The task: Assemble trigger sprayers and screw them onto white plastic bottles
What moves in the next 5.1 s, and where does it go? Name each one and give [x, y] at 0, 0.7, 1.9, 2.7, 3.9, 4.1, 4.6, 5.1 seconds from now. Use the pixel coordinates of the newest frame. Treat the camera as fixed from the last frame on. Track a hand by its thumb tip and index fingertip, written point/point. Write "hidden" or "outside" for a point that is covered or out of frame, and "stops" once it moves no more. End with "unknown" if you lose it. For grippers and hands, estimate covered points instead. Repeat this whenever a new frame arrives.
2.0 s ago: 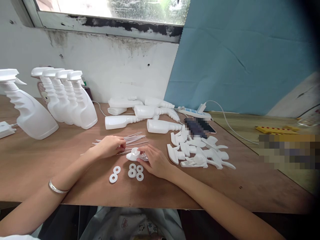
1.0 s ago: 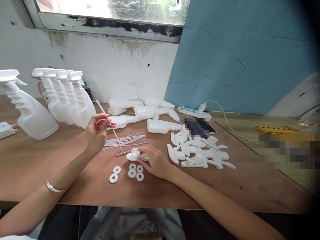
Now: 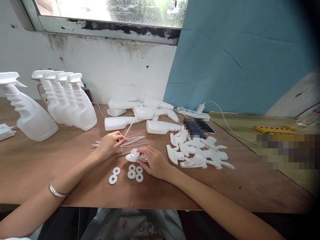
white trigger sprayer head: [134, 156] [133, 156] [134, 156] [134, 156] [136, 156] [136, 157] [140, 145] [147, 144]
thin white dip tube: [127, 132] [111, 124] [111, 121] [115, 117] [106, 142] [100, 151] [87, 137] [102, 131]
left hand: [127, 139]/[125, 145] [127, 136]/[125, 135] [132, 142]/[129, 141] [136, 147]/[135, 147] [136, 148]/[135, 152] [136, 149]/[134, 153] [131, 139]/[125, 140] [120, 132]/[117, 118]
right hand: [138, 160]/[137, 154] [138, 160]/[137, 152] [138, 160]/[137, 153] [139, 160]/[137, 151] [138, 159]/[137, 151] [138, 160]/[137, 151] [139, 154]/[147, 138] [147, 145]/[151, 139]

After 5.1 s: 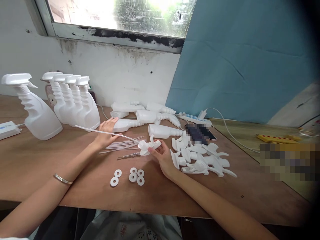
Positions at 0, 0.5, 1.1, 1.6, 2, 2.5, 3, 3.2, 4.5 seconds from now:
white trigger sprayer head: [149, 147] [173, 138] [177, 137] [184, 137] [187, 138] [187, 138] [184, 138] [184, 138] [181, 135]
thin white dip tube: [106, 133] [141, 124] hidden hidden hidden hidden hidden hidden hidden
white plastic bottle: [124, 125] [120, 126] [118, 126] [115, 125] [113, 124] [113, 124] [115, 129] [115, 129] [117, 124]
left hand: [123, 134]/[121, 120] [109, 126]/[108, 129] [109, 131]/[109, 123] [102, 129]/[103, 122] [101, 129]/[102, 122] [100, 129]/[102, 122] [101, 127]/[102, 127] [106, 129]/[103, 124] [110, 132]/[108, 119]
right hand: [150, 148]/[154, 142] [170, 135]/[171, 134] [170, 136]/[174, 133] [176, 134]/[179, 133] [181, 134]/[183, 134] [181, 136]/[183, 135] [178, 135]/[179, 134] [177, 135]/[177, 134] [174, 133]/[175, 131]

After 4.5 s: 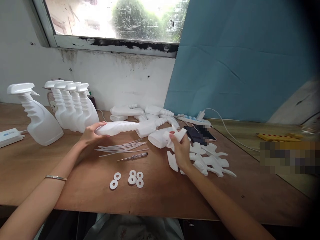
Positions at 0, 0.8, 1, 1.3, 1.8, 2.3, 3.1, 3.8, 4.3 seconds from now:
white trigger sprayer head: [178, 137] [159, 151] [160, 149] [161, 148] [161, 148] [161, 147] stops
white plastic bottle: [115, 128] [127, 133] [126, 134] [125, 131] stops
left hand: [110, 136]/[107, 124] [117, 144]/[117, 126] [118, 144]/[118, 126] [118, 141]/[117, 124] [121, 142]/[111, 115] [110, 127]/[109, 119] [104, 123]/[105, 121] [106, 127]/[108, 126] [105, 124]/[105, 128]
right hand: [171, 135]/[172, 133] [155, 149]/[154, 145] [153, 149]/[155, 145] [153, 149]/[157, 144] [155, 144]/[155, 143] [155, 144]/[156, 142] stops

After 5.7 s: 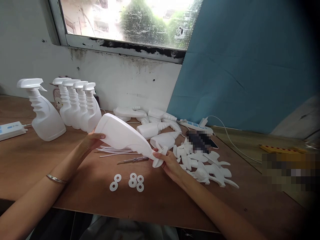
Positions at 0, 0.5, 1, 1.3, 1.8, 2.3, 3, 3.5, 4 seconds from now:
white trigger sprayer head: [159, 156] [159, 154] [159, 155] [157, 158] [140, 132] [72, 93] [40, 92] [93, 110] [151, 149]
white plastic bottle: [121, 135] [124, 133] [124, 133] [116, 135] [101, 135] [79, 126] [57, 133] [79, 155] [95, 162]
left hand: [106, 135]/[113, 124] [110, 127]/[114, 122] [113, 126]/[109, 116] [138, 154]/[147, 141] [131, 136]/[138, 128] [91, 108]/[90, 100] [63, 110]/[55, 100] [98, 135]/[102, 117] [136, 160]/[145, 130]
right hand: [154, 152]/[153, 151] [152, 153]/[153, 146] [153, 152]/[153, 148] [150, 156]/[150, 151] [154, 156]/[145, 156] [148, 159]/[143, 166] [143, 163]/[141, 171] [144, 163]/[142, 159] [134, 158]/[137, 149]

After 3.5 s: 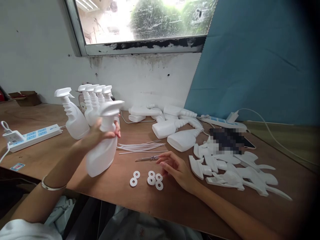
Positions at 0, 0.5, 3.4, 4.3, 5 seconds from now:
white trigger sprayer head: [111, 111] [170, 148] [76, 95] stops
white plastic bottle: [102, 153] [116, 159] [87, 124] stops
white trigger sprayer head: [198, 167] [198, 167] [198, 167] [204, 169] [169, 157]
left hand: [117, 134]/[120, 118] [154, 159]/[162, 128] unknown
right hand: [162, 162]/[160, 158] [153, 157]/[155, 148] [158, 164]/[157, 160] [182, 159]/[179, 153] [166, 164]/[163, 153]

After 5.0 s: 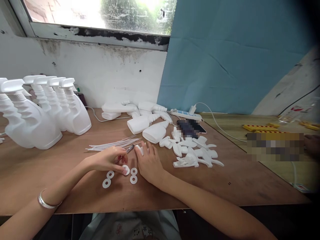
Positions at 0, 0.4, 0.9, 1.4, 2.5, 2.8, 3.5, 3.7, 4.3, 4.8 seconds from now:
white trigger sprayer head: [141, 151] [133, 152] [133, 153] [131, 153] [131, 157] stops
white ring gasket: [126, 170] [124, 163] [124, 157] [125, 152] [129, 155] hidden hidden hidden [131, 155] [131, 155]
left hand: [127, 171]/[125, 165] [125, 169]/[127, 162] [126, 157]/[126, 158] [127, 154]/[125, 159] [133, 160]/[126, 155] [132, 160]/[128, 158] [131, 160]/[128, 159] [131, 159]/[128, 159] [131, 160]/[128, 156] [131, 159]/[132, 155]
right hand: [140, 158]/[136, 148] [137, 159]/[133, 148] [140, 161]/[130, 154] [137, 160]/[129, 151] [131, 160]/[131, 154] [132, 160]/[130, 156] [131, 160]/[132, 161] [131, 160]/[132, 161] [130, 160]/[133, 155] [133, 160]/[132, 154]

